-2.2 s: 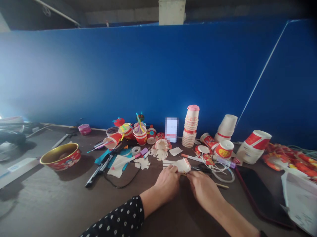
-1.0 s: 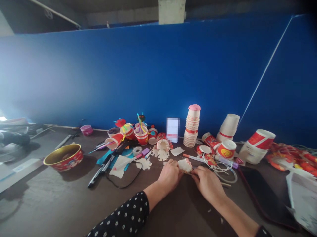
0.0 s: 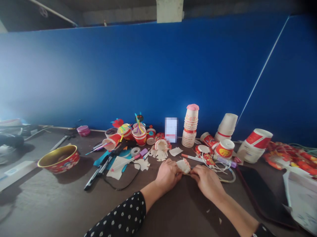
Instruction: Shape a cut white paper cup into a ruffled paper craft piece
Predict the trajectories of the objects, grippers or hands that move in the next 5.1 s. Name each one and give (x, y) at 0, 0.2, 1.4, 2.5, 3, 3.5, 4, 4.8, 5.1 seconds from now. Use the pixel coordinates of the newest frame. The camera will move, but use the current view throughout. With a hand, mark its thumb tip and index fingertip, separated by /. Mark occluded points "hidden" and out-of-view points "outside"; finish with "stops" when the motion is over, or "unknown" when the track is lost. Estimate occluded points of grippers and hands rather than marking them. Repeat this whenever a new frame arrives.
thin wooden stick: (221, 180) (223, 180) (221, 201) stops
right hand: (193, 173)/(191, 177) (196, 173)/(193, 178) (188, 177)/(182, 176) (187, 174)/(181, 176) (186, 174)/(182, 176) (189, 179)/(186, 181) (189, 182)/(188, 187) (189, 178)/(188, 185) (188, 178)/(189, 185)

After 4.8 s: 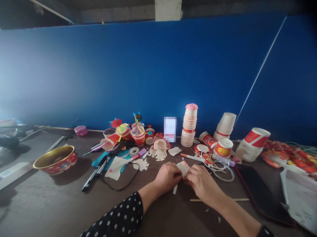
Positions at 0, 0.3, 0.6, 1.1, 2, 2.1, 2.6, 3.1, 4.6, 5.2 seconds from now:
thin wooden stick: (220, 200) (220, 200) (220, 200) (220, 200) (220, 200) (220, 200) (220, 200) (220, 200) (210, 201) (209, 189)
left hand: (180, 176)/(180, 180) (179, 176)/(180, 179) (178, 175)/(181, 179) (180, 176)/(182, 178) (183, 178)/(181, 178) (182, 177)/(181, 178) (182, 177)/(182, 178) (181, 177)/(182, 178) (179, 184)/(180, 178) (183, 190)/(179, 191)
right hand: (188, 178)/(187, 185) (187, 177)/(188, 185) (188, 180)/(187, 188) (188, 180)/(183, 180) (188, 180)/(180, 170) (191, 174)/(181, 167) (188, 174)/(185, 177) (186, 172)/(179, 173) (199, 193)/(196, 188) (199, 187)/(199, 190)

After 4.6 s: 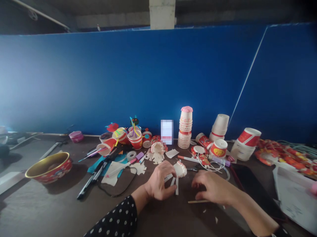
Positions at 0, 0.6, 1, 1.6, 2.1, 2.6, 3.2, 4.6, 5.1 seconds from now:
cut white paper cup: (179, 170) (177, 169) (175, 168) (175, 168) (174, 167) (176, 168) stops
thin wooden stick: (207, 201) (206, 190) (210, 192) (207, 189) (210, 187) (212, 193) (216, 197) (213, 191) (213, 191)
left hand: (176, 186)/(177, 180) (181, 192)/(177, 194) (182, 192)/(177, 190) (179, 190)/(179, 191) (176, 188)/(178, 189) (174, 188)/(177, 189) (176, 191)/(178, 191) stops
right hand: (196, 194)/(194, 189) (196, 188)/(196, 191) (187, 186)/(185, 189) (186, 186)/(185, 191) (183, 189)/(181, 191) (183, 187)/(180, 189) (184, 190)/(181, 192) (183, 191)/(184, 197) (183, 191)/(183, 197)

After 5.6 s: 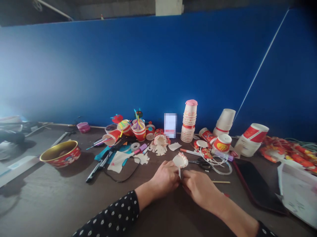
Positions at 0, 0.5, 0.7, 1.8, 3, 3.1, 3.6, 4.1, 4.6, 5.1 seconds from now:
left hand: (177, 182)/(176, 183) (177, 181)/(177, 181) (177, 179)/(178, 181) (177, 178)/(178, 181) (175, 176)/(177, 181) (176, 176)/(176, 181) (178, 176)/(176, 181) stops
right hand: (184, 181)/(184, 186) (184, 182)/(183, 185) (184, 180)/(182, 182) (185, 185)/(184, 186) (185, 188)/(186, 190) (185, 188)/(187, 190) (185, 189)/(186, 189) (186, 191)/(188, 191) (185, 192)/(187, 192) (184, 188)/(186, 190)

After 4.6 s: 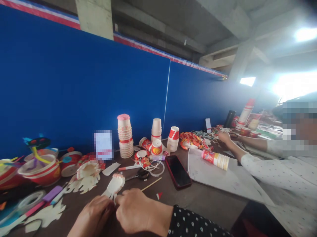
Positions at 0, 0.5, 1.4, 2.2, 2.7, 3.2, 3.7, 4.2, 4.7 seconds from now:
right hand: (119, 220)/(122, 219) (118, 217)/(122, 217) (120, 212)/(118, 209) (121, 214)/(116, 210) (121, 214)/(118, 211) (120, 211)/(117, 208) (120, 210)/(119, 211) (120, 208)/(118, 207) (122, 208)/(117, 207)

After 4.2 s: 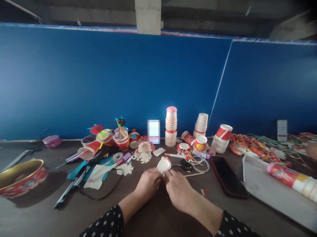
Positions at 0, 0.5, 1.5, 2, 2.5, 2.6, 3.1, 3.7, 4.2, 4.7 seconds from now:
right hand: (168, 186)/(166, 185) (170, 187)/(165, 184) (170, 183)/(165, 183) (170, 183)/(165, 180) (172, 185)/(165, 181) (172, 184)/(165, 181) (170, 182)/(165, 180) (168, 179)/(164, 179) (169, 181)/(164, 178) (169, 180)/(164, 176)

